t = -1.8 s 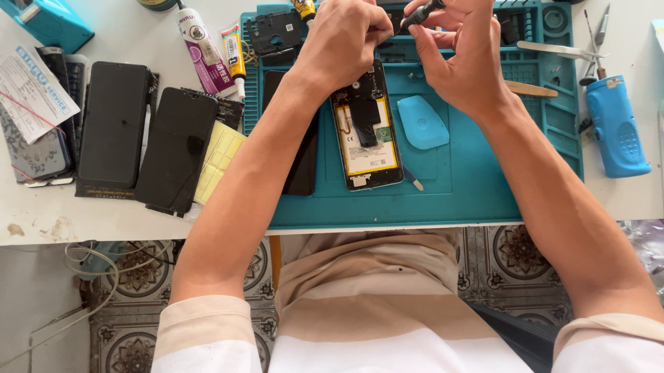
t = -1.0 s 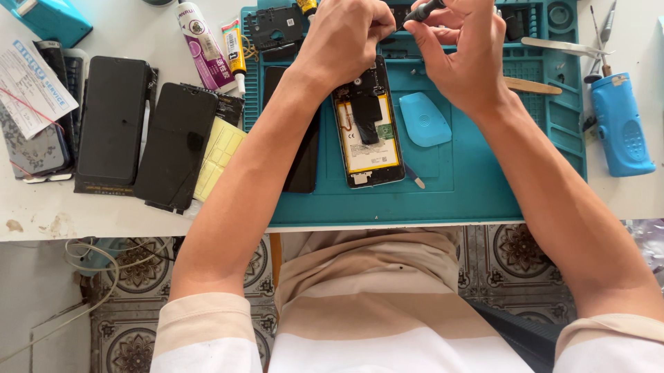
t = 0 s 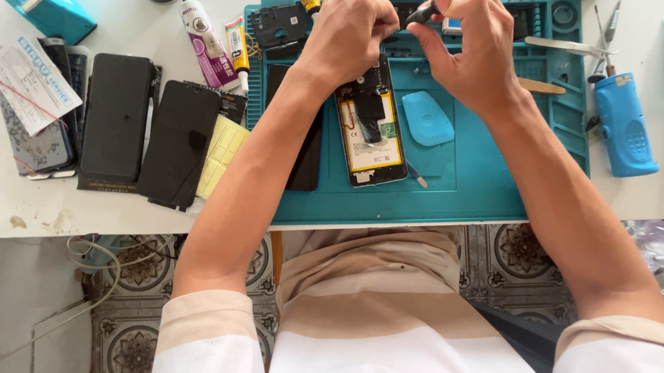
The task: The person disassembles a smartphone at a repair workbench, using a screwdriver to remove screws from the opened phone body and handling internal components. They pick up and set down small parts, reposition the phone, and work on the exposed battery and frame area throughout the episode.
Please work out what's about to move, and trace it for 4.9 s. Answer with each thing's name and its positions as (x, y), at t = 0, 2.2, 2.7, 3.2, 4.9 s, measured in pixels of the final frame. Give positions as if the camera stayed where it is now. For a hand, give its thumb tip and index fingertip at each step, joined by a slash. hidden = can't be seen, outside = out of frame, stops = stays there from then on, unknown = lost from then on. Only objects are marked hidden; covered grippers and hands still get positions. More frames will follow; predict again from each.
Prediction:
dark gray precision screwdriver: (421, 15) hidden hidden hidden outside
left hand: (381, 27)/(381, 29) (384, 28)/(387, 26) (383, 17)/(386, 13) (407, 11)/(404, 2) (415, 15)/outside

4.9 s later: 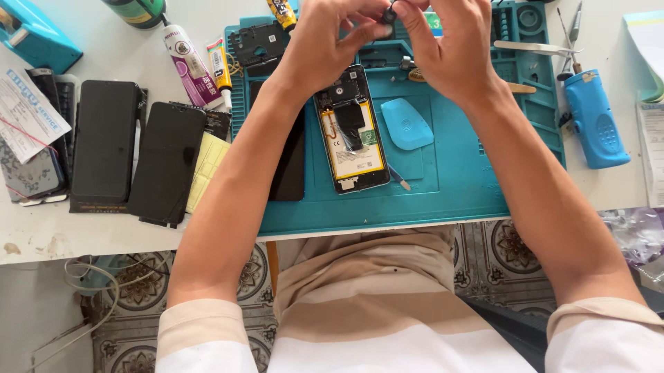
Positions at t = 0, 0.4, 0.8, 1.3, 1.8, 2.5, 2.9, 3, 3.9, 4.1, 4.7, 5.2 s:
opened smartphone with exposed battery: (351, 130) (351, 130) (351, 130) (350, 132) (353, 132) (377, 118) (295, 5) (300, 10) (340, 56) (342, 61) (355, 74) (346, 66)
dark gray precision screwdriver: (389, 16) (436, 39) (435, 50) (434, 61) (423, 67) (459, 86) stops
wooden toothbrush: (508, 87) (508, 87) (508, 87) (508, 87) (508, 87) (508, 87) (508, 87) (440, 78) (461, 2) (441, 12) (440, 32) (428, 65)
left hand: (383, 29)/(383, 12) (374, 6)/outside outside (368, 130)/(311, 68) (375, 130)/(326, 61) (392, 96)/(400, 55) outside outside outside outside outside/(411, 5) outside
right hand: (402, 8)/(408, 5) (425, 13)/(424, 16) (422, 71)/(421, 59) (417, 78)/(421, 65) (410, 84)/(403, 58) (434, 59)/(456, 4) (448, 91)/(457, 61) (443, 93)/(446, 60) outside (426, 18)/outside (413, 38)/(399, 32) (415, 68)/(421, 61)

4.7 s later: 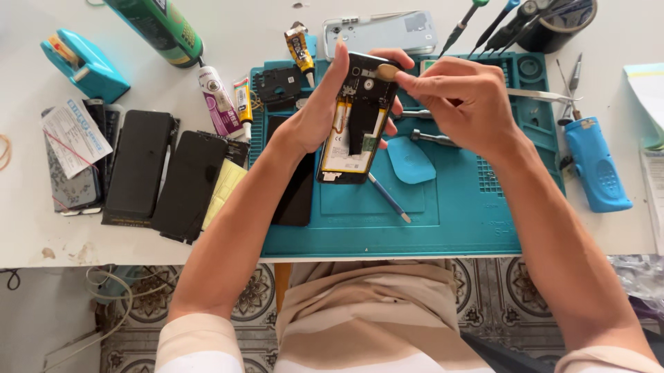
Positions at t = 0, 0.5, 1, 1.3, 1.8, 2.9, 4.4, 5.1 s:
opened smartphone with exposed battery: (358, 118) (350, 110) (338, 95) (344, 99) (358, 113) (359, 111) (298, 79) (312, 87)
dark gray precision screwdriver: (423, 114) (423, 114) (423, 114) (423, 114) (423, 114) (423, 114) hidden (443, 113)
wooden toothbrush: (431, 88) (425, 112) (379, 153) (387, 150) (398, 126) (434, 85) (407, 108) (407, 108)
left hand: (333, 47)/(407, 64) (326, 40)/(388, 43) (276, 26)/(371, 26) (286, 23)/(377, 27) (306, 37)/(403, 45) (308, 52)/(398, 51) (226, 10)/outside (264, 12)/(336, 31)
right hand: (410, 89)/(397, 85) (414, 114)/(419, 107) (372, 159)/(397, 154) (380, 160)/(418, 159) (396, 118)/(438, 135) (429, 96)/(458, 115) (372, 158)/(377, 134) (447, 116)/(447, 103)

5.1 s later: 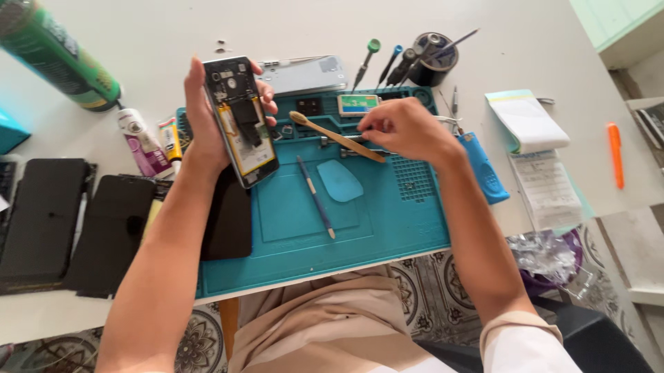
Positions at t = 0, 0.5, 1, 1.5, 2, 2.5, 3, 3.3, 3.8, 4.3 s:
opened smartphone with exposed battery: (241, 121) (240, 122) (241, 122) (242, 121) (243, 120) (243, 119) (243, 116) (276, 121) (275, 133) (272, 133)
dark gray precision screwdriver: (360, 137) (373, 110) (387, 85) (386, 91) (384, 131) (382, 144) (398, 90) (406, 69) (325, 144) (323, 144)
wooden toothbrush: (337, 138) (381, 103) (360, 56) (378, 124) stops
left hand: (188, 57)/(257, 72) (188, 56)/(256, 73) (186, 56)/(256, 74) (186, 56)/(256, 73) (189, 56)/(257, 74) (188, 57)/(258, 75) (192, 69)/(256, 86) (218, 62)/(281, 58) (220, 64)/(289, 70) (219, 65)/(284, 69)
right hand: (363, 139)/(362, 129) (376, 119)/(375, 117) (384, 107)/(378, 72) (380, 105)/(375, 89) (384, 147)/(382, 128) (388, 164)/(398, 150) (391, 111)/(396, 75) (395, 86)/(423, 41) (324, 156)/(322, 120) (323, 156)/(321, 125)

